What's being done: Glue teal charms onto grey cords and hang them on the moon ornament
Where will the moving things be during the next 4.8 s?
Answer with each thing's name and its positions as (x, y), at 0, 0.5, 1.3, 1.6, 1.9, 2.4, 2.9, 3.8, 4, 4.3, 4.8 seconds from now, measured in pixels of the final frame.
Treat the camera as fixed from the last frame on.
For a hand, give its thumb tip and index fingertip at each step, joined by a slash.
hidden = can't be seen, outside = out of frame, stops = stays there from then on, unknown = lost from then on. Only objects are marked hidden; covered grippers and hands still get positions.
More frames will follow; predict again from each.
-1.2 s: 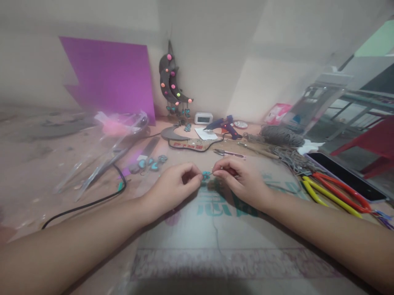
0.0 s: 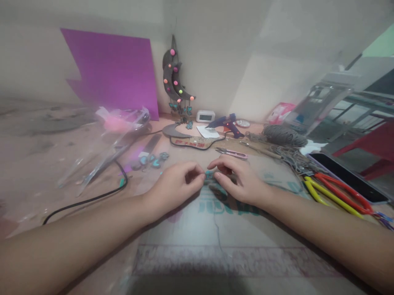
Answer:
left hand: (200, 179)/(202, 183) (202, 181)/(202, 185) (203, 177)/(204, 181) (206, 173)/(206, 178) (205, 175)/(205, 180) (204, 176)/(205, 182) (207, 177)/(208, 183) (207, 173)/(208, 175) (206, 171)/(205, 177) stops
right hand: (216, 176)/(210, 171) (214, 177)/(213, 178) (211, 177)/(214, 178) (210, 180)/(213, 181) (208, 182)/(211, 179) (214, 170)/(215, 172) (215, 170)/(215, 172) (211, 174)/(213, 179) (210, 176)/(211, 177) (216, 171)/(208, 168) (213, 169)/(206, 167)

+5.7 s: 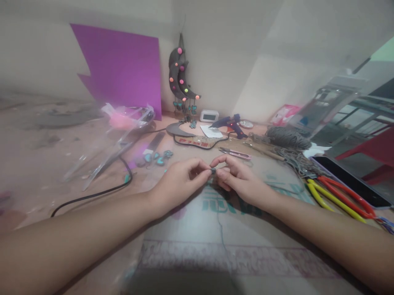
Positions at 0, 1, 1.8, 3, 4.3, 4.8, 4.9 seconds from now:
left hand: (210, 172)/(212, 178) (209, 173)/(211, 177) (198, 154)/(195, 166) (207, 170)/(207, 163) (213, 172)/(211, 174) (210, 170)/(207, 174) (209, 167)/(209, 173)
right hand: (215, 169)/(213, 168) (213, 172)/(215, 175) (217, 166)/(219, 172) (214, 172)/(216, 176) (216, 171)/(217, 174) (213, 175)/(213, 175) (214, 175)/(213, 177)

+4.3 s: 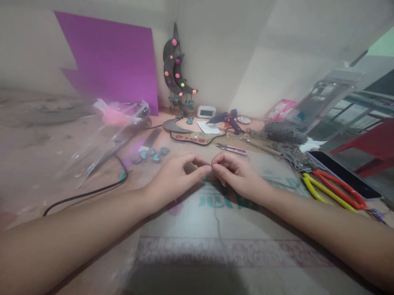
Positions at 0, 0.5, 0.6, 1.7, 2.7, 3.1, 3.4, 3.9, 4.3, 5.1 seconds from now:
left hand: (210, 168)/(208, 170) (207, 166)/(204, 170) (206, 163)/(206, 169) (203, 157)/(206, 159) (204, 165)/(204, 168) (205, 168)/(205, 170) (207, 170)/(207, 173) (207, 167)/(204, 173) (205, 162)/(206, 170) (200, 154)/(206, 159)
right hand: (212, 166)/(214, 170) (210, 171)/(210, 171) (211, 171)/(210, 173) (211, 169)/(212, 171) (212, 164)/(209, 162) (211, 165)/(213, 166) (210, 167)/(215, 170) (212, 168)/(209, 172) (212, 167)/(212, 171) (213, 166)/(214, 171)

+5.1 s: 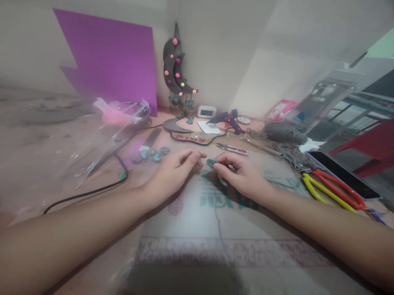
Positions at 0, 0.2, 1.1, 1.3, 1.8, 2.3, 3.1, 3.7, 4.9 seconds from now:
teal charm with grey cord: (211, 163) (211, 162) (212, 161) (211, 163) (209, 165) (209, 162) (209, 162) (210, 163) (202, 157)
blue hot glue gun: (226, 118) (226, 118) (226, 118) (226, 118) (226, 118) (226, 118) (226, 118) (227, 118) (248, 160)
left hand: (201, 154)/(206, 159) (207, 163)/(210, 165) (204, 159)/(203, 168) (203, 160)/(207, 160) (207, 165)/(204, 171) (206, 165)/(203, 172) (205, 165)/(203, 170) (205, 166)/(203, 171) (200, 159)/(197, 165)
right hand: (214, 166)/(215, 170) (214, 165)/(215, 170) (215, 164)/(217, 168) (214, 165)/(216, 170) (212, 168)/(212, 170) (215, 163)/(215, 164) (229, 153)/(230, 147) (236, 128)/(237, 117) (233, 168)/(235, 169)

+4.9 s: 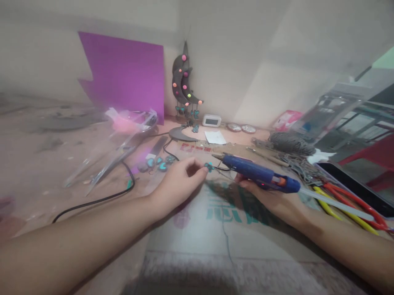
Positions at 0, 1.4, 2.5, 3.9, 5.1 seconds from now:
blue hot glue gun: (255, 173) (252, 178) (252, 177) (289, 134) (232, 129)
right hand: (240, 180)/(242, 181) (237, 184)/(240, 184) (237, 184)/(239, 183) (270, 140)/(257, 148) (223, 171)/(221, 163)

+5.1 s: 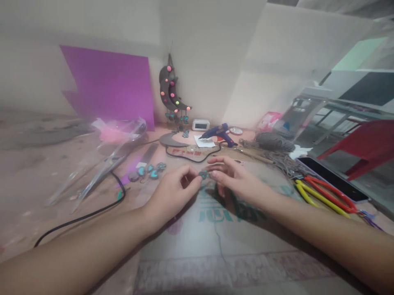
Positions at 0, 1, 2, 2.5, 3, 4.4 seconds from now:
teal charm with grey cord: (204, 175) (206, 177) (209, 180) (210, 181) (211, 182) (210, 187)
left hand: (200, 178)/(199, 183) (201, 180)/(200, 185) (202, 185)/(201, 190) (203, 186)/(202, 191) (204, 185)/(206, 185) (204, 189)/(204, 189)
right hand: (212, 173)/(210, 165) (222, 170)/(217, 158) (213, 181)/(208, 179) (212, 183)/(208, 182) (213, 184)/(215, 184) (212, 189)/(212, 189)

